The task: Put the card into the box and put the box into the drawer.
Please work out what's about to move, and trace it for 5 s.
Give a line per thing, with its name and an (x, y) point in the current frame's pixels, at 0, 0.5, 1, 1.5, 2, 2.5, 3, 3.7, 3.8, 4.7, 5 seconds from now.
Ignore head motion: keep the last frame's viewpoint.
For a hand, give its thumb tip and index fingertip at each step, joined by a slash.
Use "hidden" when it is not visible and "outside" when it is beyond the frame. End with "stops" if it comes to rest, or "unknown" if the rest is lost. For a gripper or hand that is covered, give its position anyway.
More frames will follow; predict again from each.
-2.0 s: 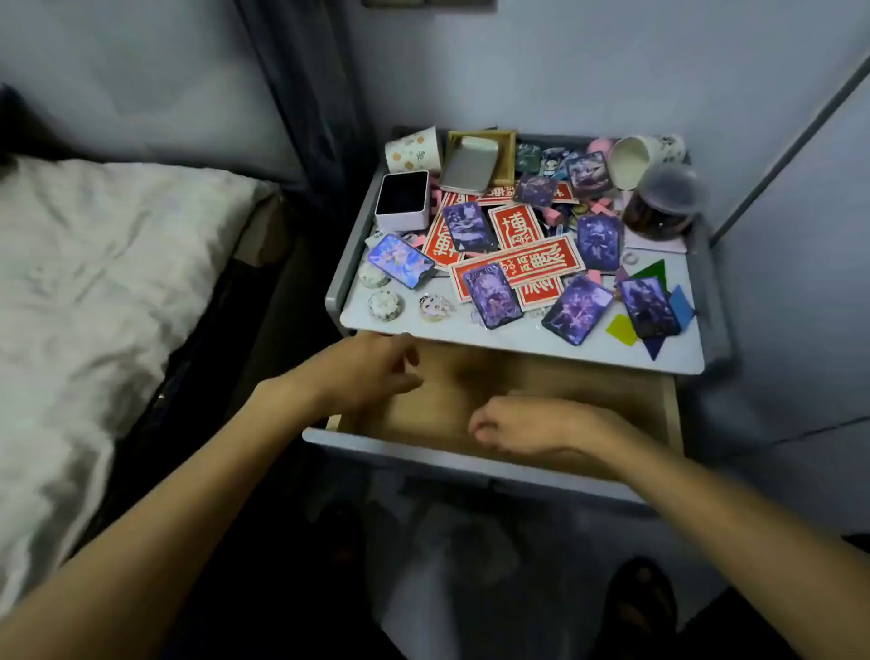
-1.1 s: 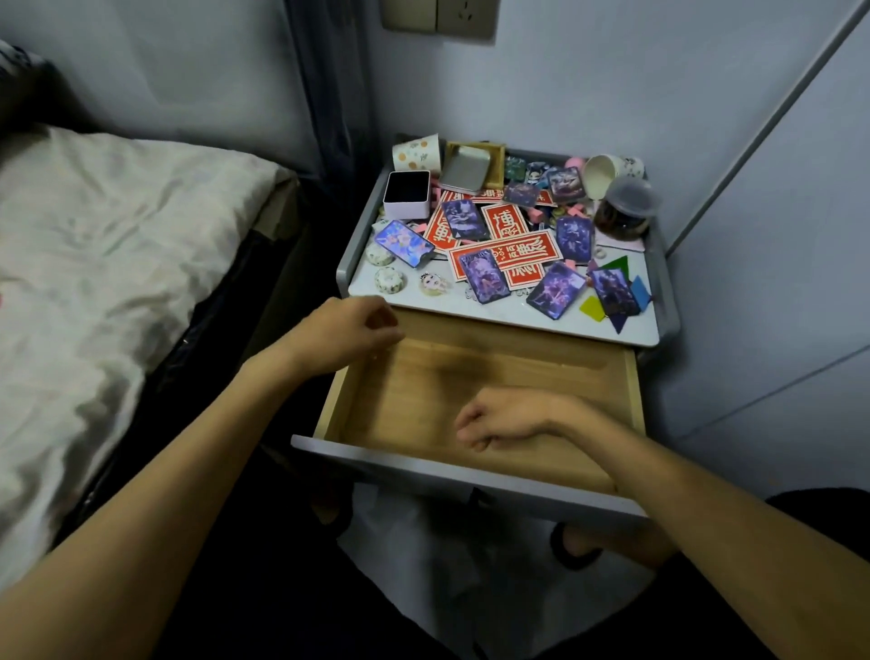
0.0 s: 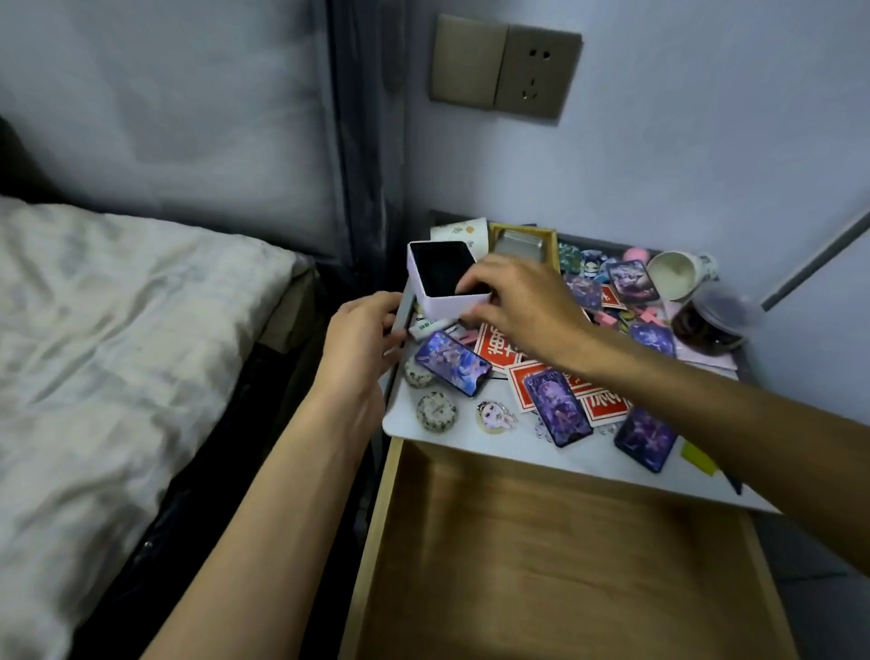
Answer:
lavender tin box: (447, 276) (369, 305) (390, 297) (418, 304) (450, 315) (479, 323) (474, 327) (478, 327) (476, 324) (478, 315) (482, 317)
light blue character card: (453, 363) (447, 359) (521, 310) (515, 308) (544, 236) (515, 298) (505, 298) (474, 318) (472, 318) (475, 311) (479, 313)
purple character card: (522, 322) (522, 322) (516, 303) (509, 282) (500, 253) (471, 325) (463, 326) hidden hidden hidden hidden
purple and pink character card: (632, 282) (632, 282) (632, 282) (632, 282) (632, 282) (632, 282) (632, 282) (632, 282) (632, 282) (633, 258) (587, 285)
left hand: (400, 301)/(421, 300) (358, 310)/(363, 293) (378, 302)/(383, 282) (405, 301)/(411, 288) (432, 304)/(439, 296) (473, 313)/(471, 312) (473, 315)/(466, 313) (477, 316)/(475, 309) (472, 319)/(473, 311) (469, 301)/(472, 299) (472, 302)/(476, 298)
right hand: (460, 314)/(458, 292) (439, 380)/(453, 328) (511, 313)/(528, 291) (497, 330)/(534, 315) (535, 249)/(527, 243) (508, 307)/(504, 307) (509, 294)/(499, 305) (478, 306)/(492, 308) (489, 289)/(500, 290) (629, 259)/(634, 247) (569, 285)/(603, 281)

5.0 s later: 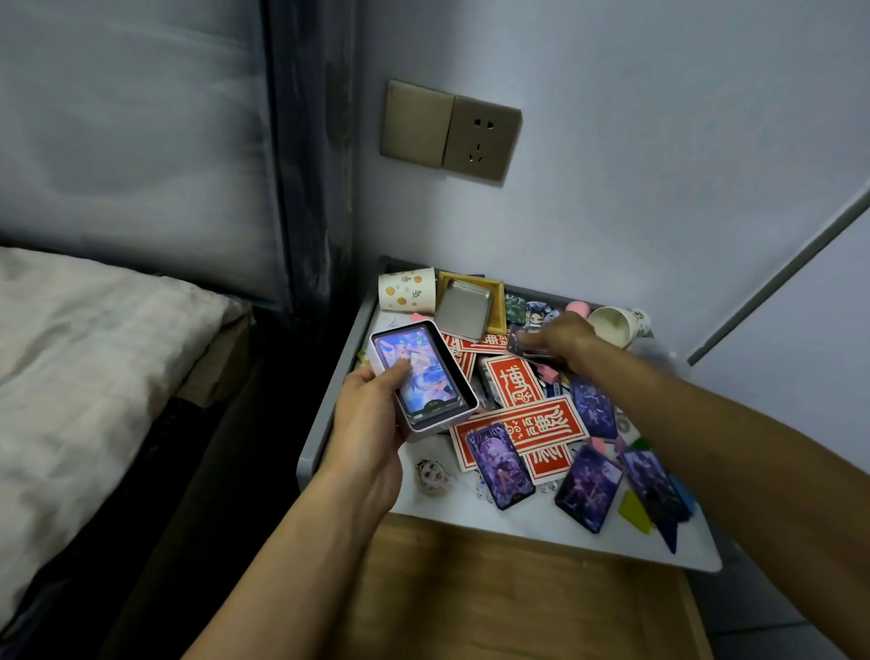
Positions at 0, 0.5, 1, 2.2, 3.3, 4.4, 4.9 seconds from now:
lavender tin box: (423, 377) (417, 377) (500, 448) (522, 484) (426, 412) (462, 436) (527, 494)
light blue character card: (420, 373) (414, 372) (488, 439) hidden hidden hidden hidden
purple and pink character card: (533, 340) (538, 335) (586, 420) (534, 481) (433, 412) (472, 437) hidden
dark purple character card: (532, 346) (535, 347) (561, 460) hidden hidden hidden hidden
violet character card: (594, 407) (594, 407) (594, 407) (594, 407) (567, 400) (599, 424) (555, 466)
purple character card: (500, 465) (500, 465) (500, 465) (500, 465) (500, 465) (548, 430) (512, 484)
left hand: (411, 362)/(417, 357) (406, 364)/(415, 360) (488, 424)/(489, 427) (516, 464)/(508, 456) (417, 399)/(422, 394) (452, 415)/(450, 414) (521, 470)/(510, 463)
right hand: (515, 340)/(548, 336) (533, 336)/(564, 319) (564, 429)/(560, 416) (525, 463)/(546, 474) (549, 413)/(550, 396) (588, 425)/(605, 396) (544, 472)/(552, 441)

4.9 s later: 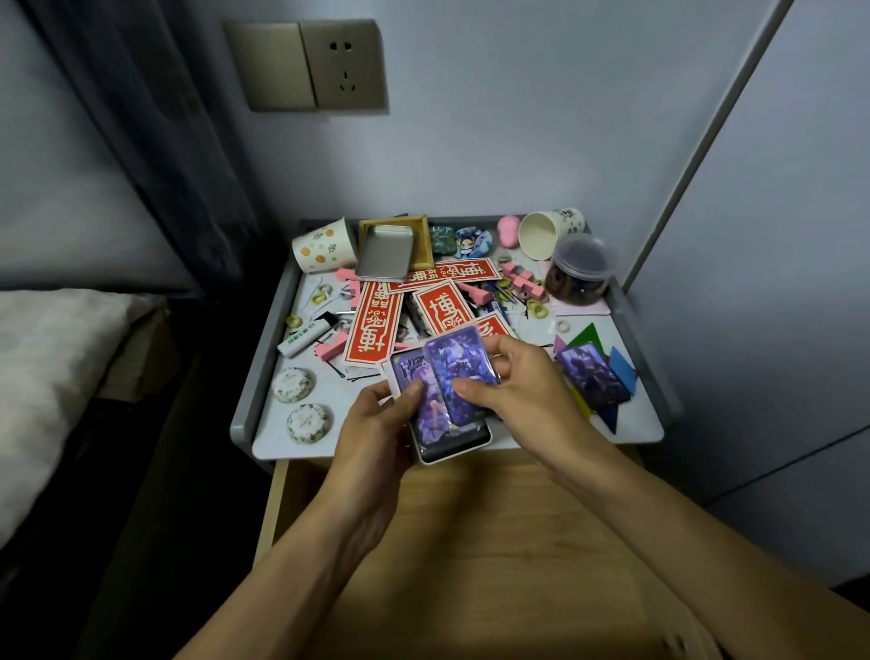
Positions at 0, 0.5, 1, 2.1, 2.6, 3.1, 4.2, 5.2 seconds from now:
lavender tin box: (440, 406) (430, 406) (430, 410) (429, 399) (428, 403) (463, 418) (460, 416) (453, 424)
violet character card: (462, 373) (432, 392) (428, 399) (427, 394) (425, 398) (438, 408) hidden hidden
dark violet character card: (593, 374) (593, 374) (593, 374) (550, 361) (540, 368) (493, 374) (464, 407) (453, 417)
purple and magenta character card: (517, 392) (517, 392) (517, 392) (517, 392) (517, 392) (476, 422) hidden hidden
left hand: (424, 384)/(425, 382) (422, 388)/(426, 385) (419, 391)/(426, 392) (417, 389)/(419, 386) (414, 388)/(418, 388) (445, 400)/(447, 397) (447, 405)/(446, 401) (444, 413)/(448, 414)
right hand: (451, 381)/(457, 350) (424, 400)/(440, 342) (413, 430)/(422, 344) (540, 371)/(547, 342) (534, 376)/(550, 357) (486, 386)/(487, 370) (473, 388)/(484, 394) (449, 460)/(429, 360)

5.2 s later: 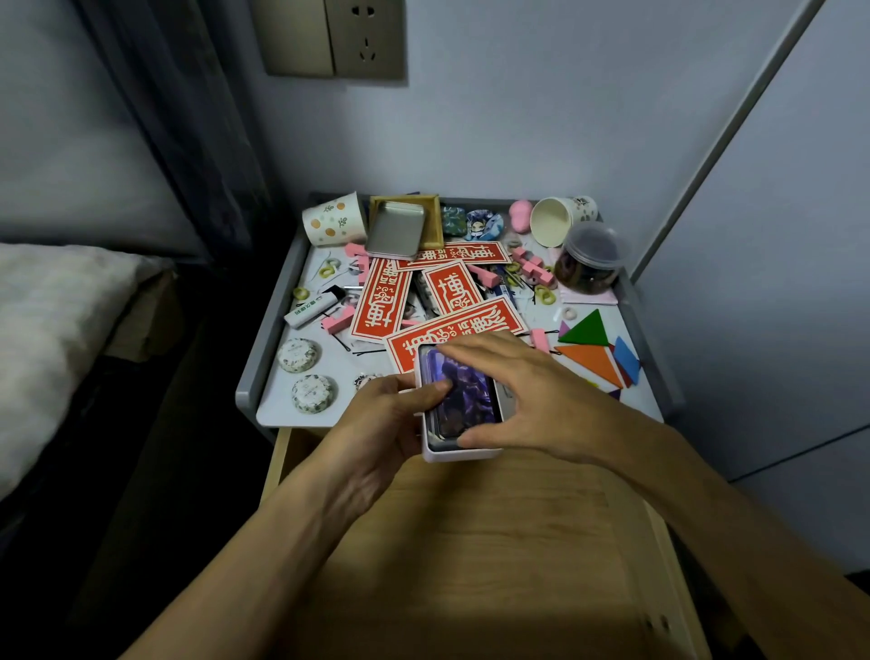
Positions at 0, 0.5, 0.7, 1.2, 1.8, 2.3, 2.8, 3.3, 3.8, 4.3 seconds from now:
lavender tin box: (459, 401) (452, 396) (442, 387) (311, 318) (310, 328) (411, 368) (416, 374) (428, 370) stops
tin lid with character picture: (396, 230) (396, 230) (396, 230) (379, 230) (365, 217) (444, 329) (445, 342) (435, 349) (434, 351) (430, 356)
dark violet character card: (461, 393) (452, 388) (443, 380) (313, 314) (314, 322) (412, 370) (412, 373) hidden hidden hidden
left hand: (452, 389)/(454, 392) (441, 381)/(441, 388) (429, 371)/(437, 379) (299, 314)/(318, 309) (306, 319)/(323, 316) (394, 353)/(406, 349) (416, 354)/(425, 347) (414, 341)/(434, 343) (412, 344)/(427, 348) (412, 351)/(426, 344)
right hand: (454, 435)/(439, 337) (442, 428)/(434, 335) (433, 418)/(422, 325) (383, 241)/(383, 225) (400, 209)/(399, 199) (467, 344)/(471, 298) (438, 383)/(471, 327) (429, 390)/(463, 326) (425, 394)/(460, 330) (419, 406)/(467, 326)

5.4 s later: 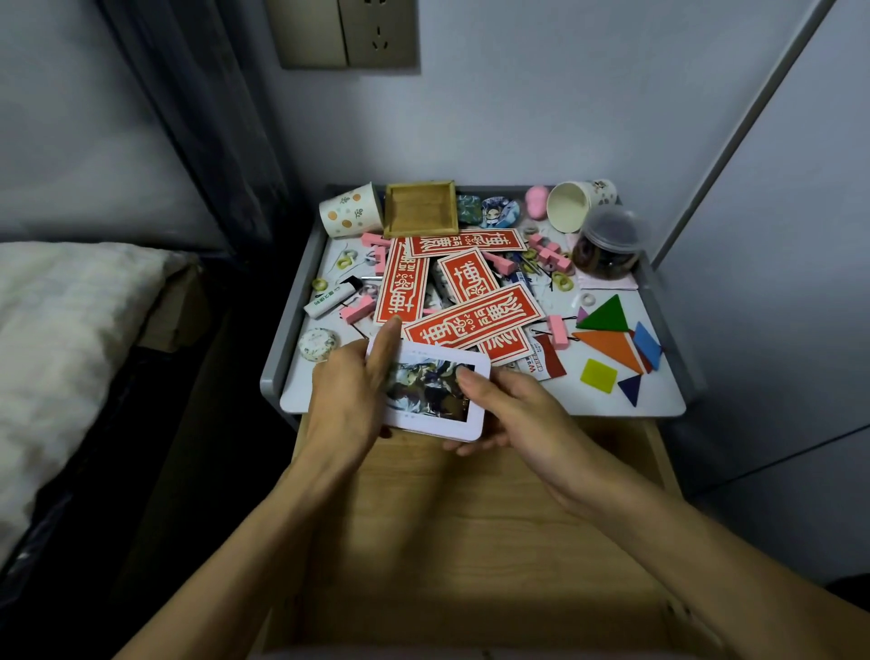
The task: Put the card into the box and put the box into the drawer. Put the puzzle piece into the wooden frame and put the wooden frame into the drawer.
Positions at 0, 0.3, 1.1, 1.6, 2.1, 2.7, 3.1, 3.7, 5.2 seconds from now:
lavender tin box: (432, 395) (416, 413) (365, 472) (356, 467) (340, 450) stops
tin lid with character picture: (432, 389) (416, 407) (365, 463) (356, 461) (342, 448) stops
square wooden puzzle frame: (420, 210) (420, 210) (420, 210) (420, 210) (420, 210) (425, 208) (430, 205) (470, 326) (465, 343)
left hand: (396, 320)/(398, 369) (391, 338)/(386, 382) (286, 441)/(287, 436) (282, 449)/(284, 428) (331, 391)/(326, 386) (326, 299)/(325, 293) (341, 289)/(345, 292) (460, 348)/(464, 345) (460, 364)/(464, 350)
right hand: (460, 371)/(443, 372) (442, 391)/(429, 404) (391, 457)/(401, 474) (384, 454)/(394, 469) (405, 469)/(406, 466) (440, 206)/(459, 197) (465, 192)/(474, 190) (489, 361)/(519, 293) (601, 321)/(591, 295)

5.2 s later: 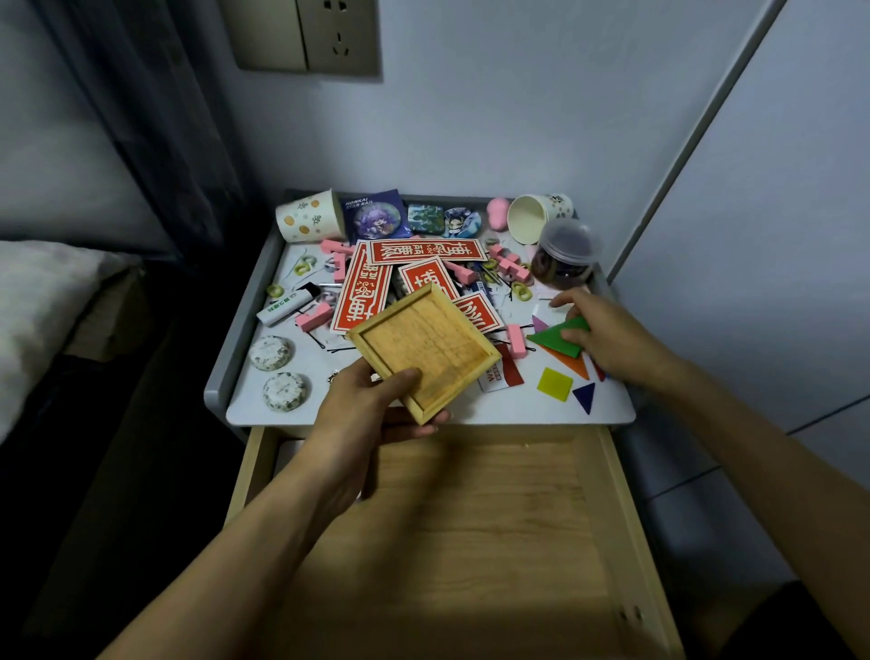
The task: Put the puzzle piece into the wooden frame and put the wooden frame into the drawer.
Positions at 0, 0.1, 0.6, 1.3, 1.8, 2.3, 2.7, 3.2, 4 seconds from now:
square wooden puzzle frame: (424, 352) (425, 353) (428, 354) (456, 367) (460, 364) (445, 359) (449, 367) (450, 371) (443, 364)
green triangle puzzle piece: (560, 337) (557, 342) (551, 340) (490, 327) (472, 346) (493, 306) (484, 363) (483, 379) (469, 380)
orange triangle puzzle piece: (572, 362) (572, 362) (579, 368) (492, 364) (464, 394) (454, 389) (456, 399) (452, 401) (435, 390)
left hand: (415, 373)/(421, 359) (415, 372)/(421, 359) (419, 372)/(423, 359) (423, 361)/(441, 357) (421, 362)/(441, 369) (436, 383)/(429, 365) (438, 388)/(431, 366) (432, 391)/(427, 369) (415, 369)/(402, 359)
right hand: (558, 331)/(549, 305) (548, 340)/(548, 306) (542, 360)/(552, 327) (480, 337)/(475, 316) (472, 336)/(460, 340) (493, 325)/(471, 302) (471, 352)/(480, 343) (479, 335)/(484, 336) (477, 343)/(472, 352)

